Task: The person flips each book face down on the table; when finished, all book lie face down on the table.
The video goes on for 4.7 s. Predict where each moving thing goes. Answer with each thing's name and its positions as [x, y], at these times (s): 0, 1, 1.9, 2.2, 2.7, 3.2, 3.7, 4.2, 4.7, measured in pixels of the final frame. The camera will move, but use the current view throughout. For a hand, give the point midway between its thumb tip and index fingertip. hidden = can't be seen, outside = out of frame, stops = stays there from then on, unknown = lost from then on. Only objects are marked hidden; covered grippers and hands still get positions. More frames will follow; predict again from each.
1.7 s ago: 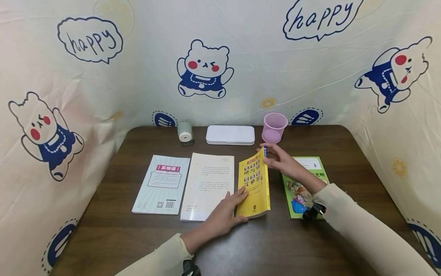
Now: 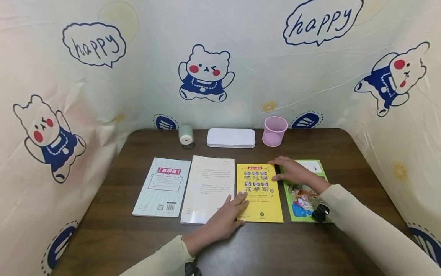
right hand: [263, 170] [264, 171] [276, 166] [284, 167] [295, 166] [305, 166] stops

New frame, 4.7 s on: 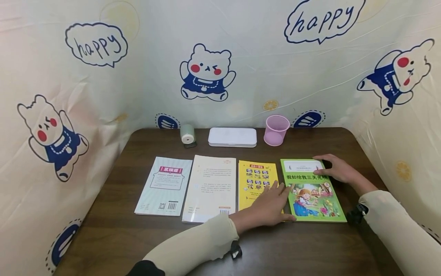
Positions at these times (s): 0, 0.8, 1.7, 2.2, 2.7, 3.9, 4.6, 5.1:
green book: [313, 189] [313, 189] [313, 188] [314, 187] [314, 184] [302, 178] [298, 175] [298, 175]
left hand: [288, 203] [291, 206] [293, 203] [298, 197] [302, 195] [309, 192] stops

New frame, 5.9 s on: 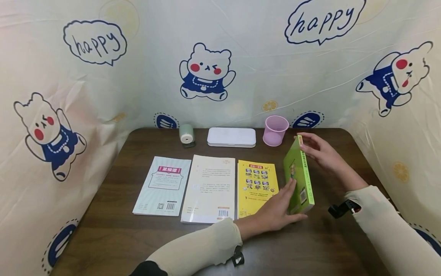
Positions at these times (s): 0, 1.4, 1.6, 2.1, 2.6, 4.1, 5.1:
green book: [298, 177] [309, 184] [311, 185] [314, 188] stops
left hand: [296, 196] [295, 211] [294, 212] [294, 213] [295, 214] [294, 212] [279, 206]
right hand: [292, 140] [305, 146] [307, 148] [314, 155] [315, 161] [311, 164] [308, 162]

